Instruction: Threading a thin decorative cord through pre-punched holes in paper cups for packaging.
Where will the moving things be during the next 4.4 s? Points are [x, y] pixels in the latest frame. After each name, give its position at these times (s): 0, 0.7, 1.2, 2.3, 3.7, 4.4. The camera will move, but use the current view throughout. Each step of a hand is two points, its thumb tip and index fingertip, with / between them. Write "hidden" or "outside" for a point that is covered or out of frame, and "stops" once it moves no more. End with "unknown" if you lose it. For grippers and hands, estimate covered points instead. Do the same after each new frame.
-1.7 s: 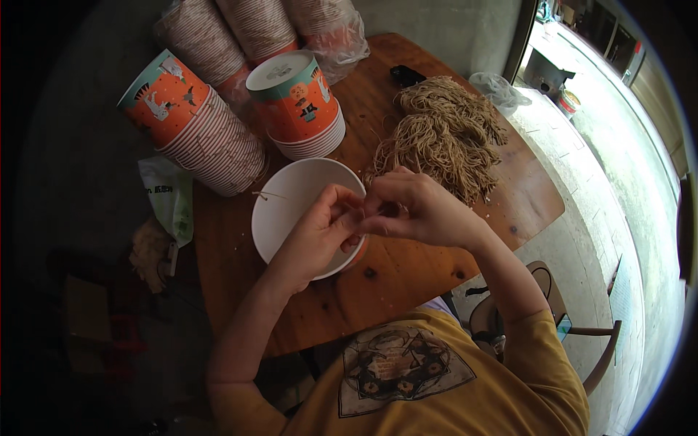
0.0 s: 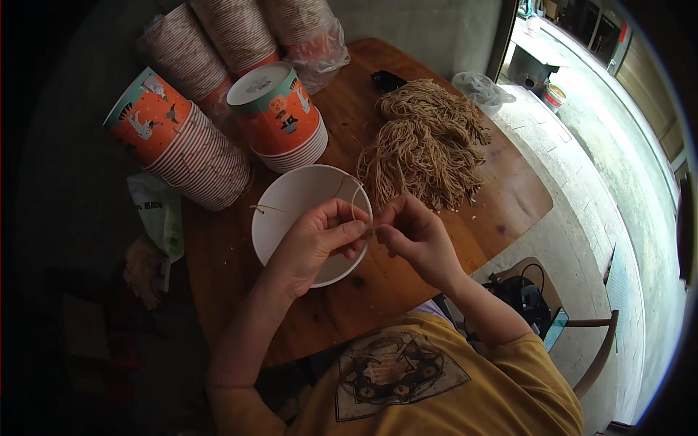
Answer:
thin tan cord: [354, 202] [364, 212] [364, 198] [357, 197] [361, 197] [353, 193]
left hand: [360, 222]/[364, 219] [371, 226]/[374, 222] [373, 208]/[374, 207] [371, 214]/[368, 205] [383, 230]/[381, 189] [376, 228]/[371, 189]
right hand: [375, 233]/[381, 224] [391, 219]/[394, 213] [391, 206]/[391, 204] [396, 219]/[392, 202] [412, 238]/[414, 230] [388, 233]/[395, 221]

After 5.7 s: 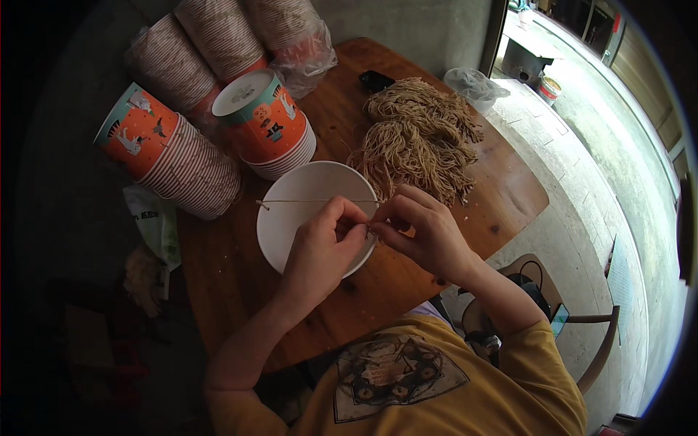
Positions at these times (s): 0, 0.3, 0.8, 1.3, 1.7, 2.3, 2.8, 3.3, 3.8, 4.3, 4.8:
thin tan cord: [323, 201] [324, 201] [323, 202] [323, 202] [322, 202] [311, 210] [309, 210] [306, 212] [309, 209] [313, 210] [322, 209]
left hand: [362, 226]/[359, 219] [362, 233]/[364, 219] [363, 228]/[359, 220] [367, 227]/[362, 219] [372, 225]/[375, 202] [370, 219]/[366, 202] [369, 219]/[365, 204] [366, 218]/[362, 204] [369, 223]/[364, 207] [370, 223]/[366, 209] [376, 234]/[372, 210]
right hand: [379, 231]/[384, 221] [380, 230]/[384, 220] [379, 229]/[384, 222] [382, 229]/[386, 220] [386, 225]/[392, 218] [384, 230]/[388, 219] [383, 232]/[384, 219] [381, 234]/[383, 222] [380, 226]/[383, 222] [383, 227]/[380, 224] [386, 215]/[383, 224]

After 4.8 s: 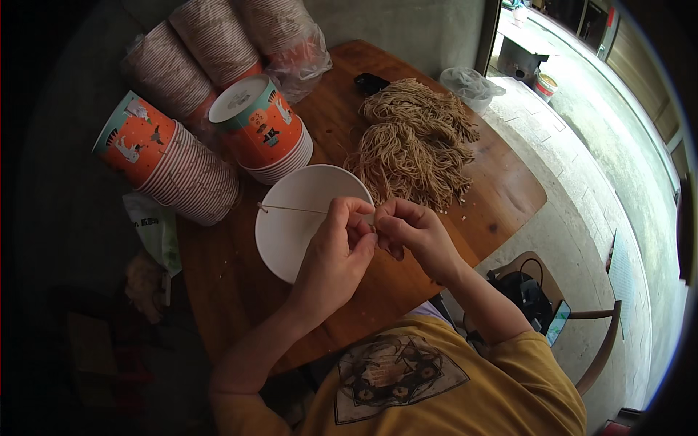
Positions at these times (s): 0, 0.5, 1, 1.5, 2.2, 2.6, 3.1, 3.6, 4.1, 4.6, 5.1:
orange and teal paper cup: [314, 225] [314, 225] [313, 224] [310, 219] [281, 234] [207, 268] [101, 122] [133, 137] stops
orange and teal paper cup: [256, 122] [256, 122] [256, 122] [256, 122] [256, 122] [256, 122] [256, 122] [256, 122] [260, 122] [217, 61] [285, 201]
thin tan cord: [318, 213] [317, 215] [315, 218] [328, 193] [295, 207] [221, 203] hidden hidden hidden hidden hidden
left hand: [372, 236]/[367, 212] [367, 236]/[365, 223] [365, 237]/[366, 226] [342, 275]/[331, 270] [330, 271]/[330, 252] [165, 190]/[171, 170] [57, 132]/[75, 112] [107, 164]/[122, 151] [218, 194]/[224, 187] [217, 129]/[215, 111] [263, 244]/[266, 238]
right hand: [382, 217]/[380, 227] [388, 212]/[381, 219] [393, 206]/[389, 215] [398, 218]/[391, 208] [345, 226]/[335, 223] [319, 315]/[270, 239] [99, 86]/[123, 55] [134, 104]/[157, 90] [249, 132]/[234, 97] [220, 55]/[218, 17] [431, 159]/[426, 150]

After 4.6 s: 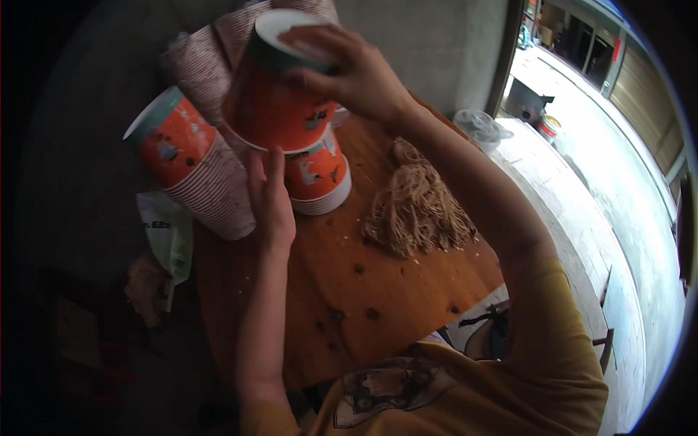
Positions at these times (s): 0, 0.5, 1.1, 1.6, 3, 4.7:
orange and teal paper cup: [284, 85] [330, 227] [327, 240] [331, 239] stops
thin tan cord: hidden hidden hidden [407, 275] [449, 265] [434, 257]
left hand: [272, 150]/[265, 131] [306, 265]/[309, 259] [295, 287]/[310, 278] [400, 299]/[403, 291] [402, 293]/[394, 286] [360, 270]/[364, 243]
right hand: [296, 82]/[293, 43] [452, 200]/[449, 192] [417, 194]/[417, 185] [414, 280]/[416, 272] [404, 280]/[409, 276] [373, 256]/[380, 253]

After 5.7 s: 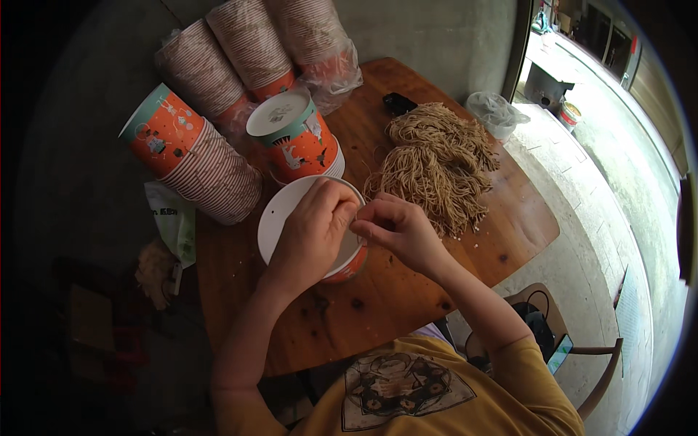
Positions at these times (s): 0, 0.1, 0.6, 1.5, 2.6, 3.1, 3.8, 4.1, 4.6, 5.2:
orange and teal paper cup: [313, 229] [313, 228] [316, 229] [317, 228] [320, 230] [323, 232] [327, 236] stops
thin tan cord: [357, 220] [358, 217] [374, 222] [346, 203] [376, 219] [382, 218] [381, 217] [387, 230] [388, 236] [377, 231]
left hand: [345, 204]/[342, 200] [346, 217]/[350, 205] [360, 224]/[365, 221] [367, 218]/[369, 219] [373, 219]/[377, 222] [375, 216]/[381, 221] [380, 223]/[388, 220] [380, 231]/[384, 216] [380, 240]/[381, 217] [364, 224]/[366, 208]
right hand: [360, 230]/[361, 220] [359, 224]/[361, 224] [380, 223]/[380, 213] [353, 204]/[341, 203] [386, 237]/[394, 226] [384, 237]/[397, 226] [372, 248]/[383, 240] [393, 224]/[377, 206] [404, 244]/[404, 234] [384, 236]/[389, 228]

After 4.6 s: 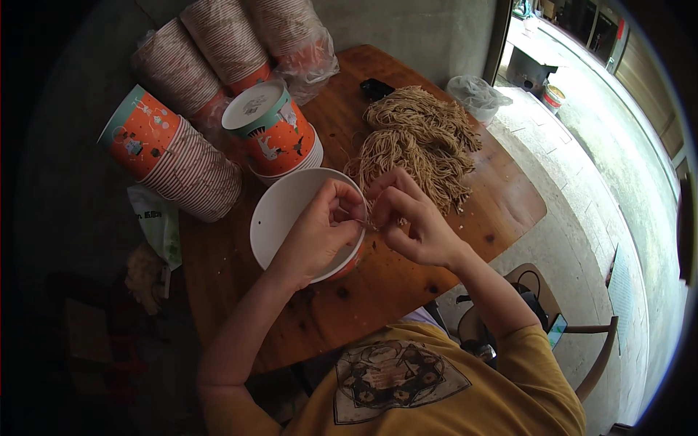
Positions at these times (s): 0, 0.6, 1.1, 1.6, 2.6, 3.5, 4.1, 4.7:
left hand: [359, 226]/[359, 203] [342, 211]/[343, 195] [351, 224]/[347, 216] [351, 217]/[346, 208] [355, 214]/[349, 189] [359, 215]/[352, 186] [359, 219]/[357, 186] [363, 217]/[362, 190]
right hand: [385, 228]/[383, 218] [363, 221]/[368, 214] [366, 222]/[369, 217] [365, 224]/[369, 220] [374, 226]/[374, 216] stops

